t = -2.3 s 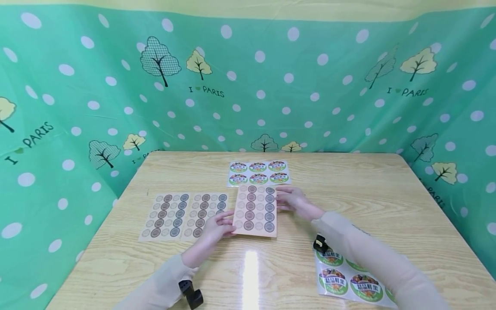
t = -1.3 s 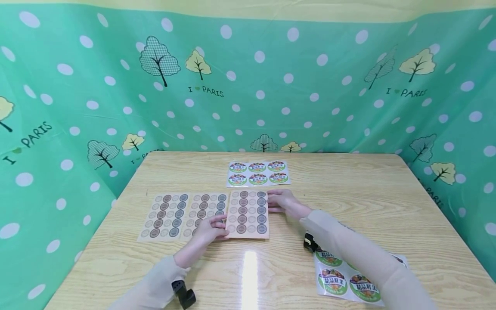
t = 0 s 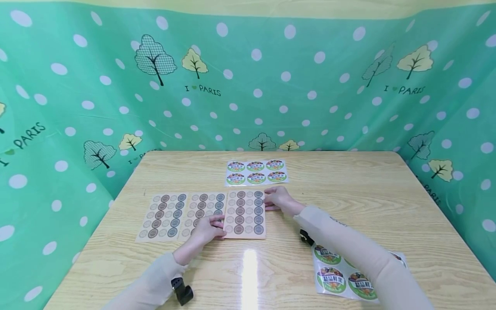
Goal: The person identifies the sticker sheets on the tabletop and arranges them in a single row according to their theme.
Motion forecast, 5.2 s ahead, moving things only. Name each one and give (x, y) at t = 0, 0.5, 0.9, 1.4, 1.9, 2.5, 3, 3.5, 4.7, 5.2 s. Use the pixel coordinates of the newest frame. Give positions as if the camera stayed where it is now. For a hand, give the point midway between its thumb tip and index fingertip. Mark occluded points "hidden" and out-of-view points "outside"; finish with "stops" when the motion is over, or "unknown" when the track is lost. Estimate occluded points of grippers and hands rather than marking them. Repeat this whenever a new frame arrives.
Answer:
left hand: (222, 227) (222, 228) (221, 228) (220, 223) (226, 220) (240, 218) (254, 217) (269, 219) (305, 234) (316, 241)
right hand: (261, 197) (261, 197) (261, 198) (263, 199) (268, 201) (282, 203) (298, 208) (321, 210) (371, 232) (385, 243)

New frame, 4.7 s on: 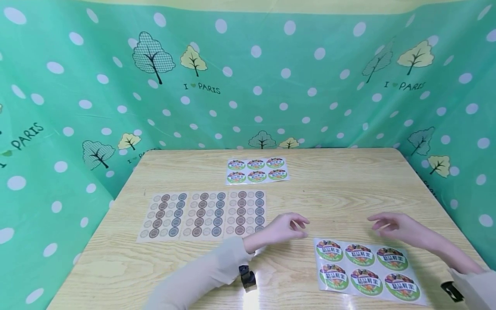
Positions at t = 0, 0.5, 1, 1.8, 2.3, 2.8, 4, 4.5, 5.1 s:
white sheet of fruit stickers: (363, 268) (363, 268) (363, 268) (363, 268) (363, 267) (363, 268) (361, 265) (357, 261) (348, 251)
left hand: (307, 232) (318, 238) (319, 241) (320, 244) (321, 247) (320, 249) (318, 247) (315, 240) (306, 230)
right hand: (373, 229) (386, 240) (391, 248) (390, 256) (390, 259) (390, 261) unknown

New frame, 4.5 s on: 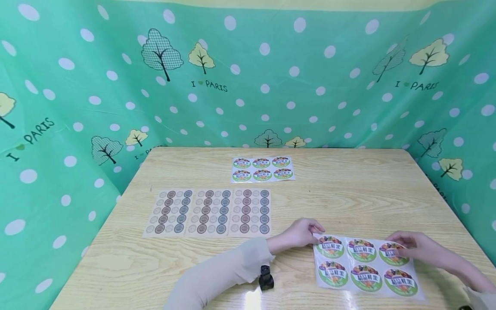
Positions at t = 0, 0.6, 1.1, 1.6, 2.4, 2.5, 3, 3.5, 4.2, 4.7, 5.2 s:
white sheet of fruit stickers: (363, 263) (354, 253) (344, 243) (333, 234) (321, 222) (320, 222) (316, 219) (314, 218) stops
left hand: (320, 241) (311, 231) (301, 221) (291, 213) (281, 204) (280, 203) (278, 200) (276, 200) stops

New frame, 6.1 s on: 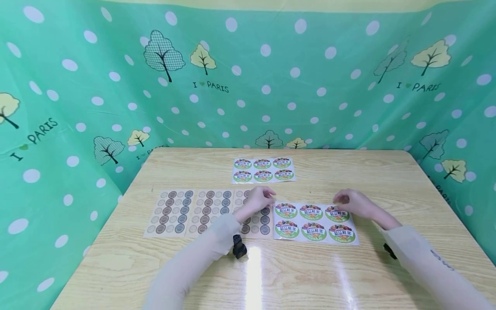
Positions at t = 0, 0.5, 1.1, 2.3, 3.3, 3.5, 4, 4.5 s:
left hand: (272, 199) (257, 192) (243, 183) (232, 166) (234, 162) (233, 164) stops
right hand: (333, 206) (326, 199) (310, 188) (292, 165) (287, 160) (286, 161) stops

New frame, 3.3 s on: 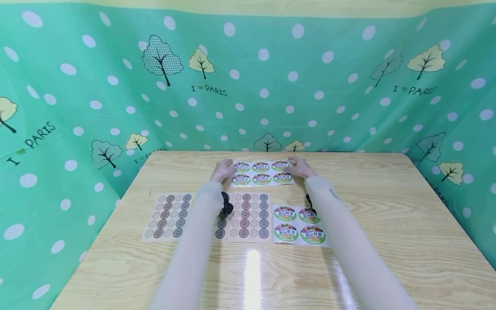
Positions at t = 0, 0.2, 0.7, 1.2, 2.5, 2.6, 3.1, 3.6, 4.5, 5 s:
white sheet of fruit stickers: (261, 173) (262, 174) (262, 174) (263, 174) (267, 173) (268, 173) (276, 173) (285, 177) (303, 187) (315, 192)
left hand: (232, 164) (232, 167) (233, 169) (233, 170) (233, 165) (234, 165) (240, 168) (247, 169) (263, 178) (274, 181)
right hand: (285, 163) (284, 164) (284, 167) (284, 168) (296, 159) (297, 159) (306, 161) (315, 165) (337, 175) (350, 179)

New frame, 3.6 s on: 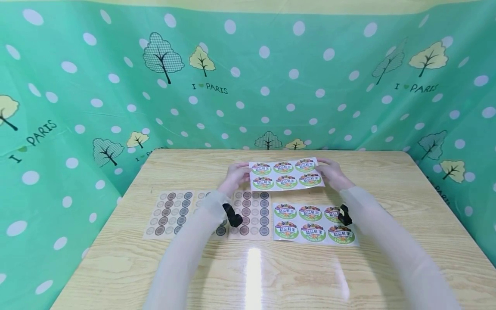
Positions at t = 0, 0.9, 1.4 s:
white sheet of fruit stickers: (285, 175) (304, 185) (315, 189)
left hand: (248, 168) (264, 176) (274, 180)
right hand: (316, 163) (338, 173) (351, 178)

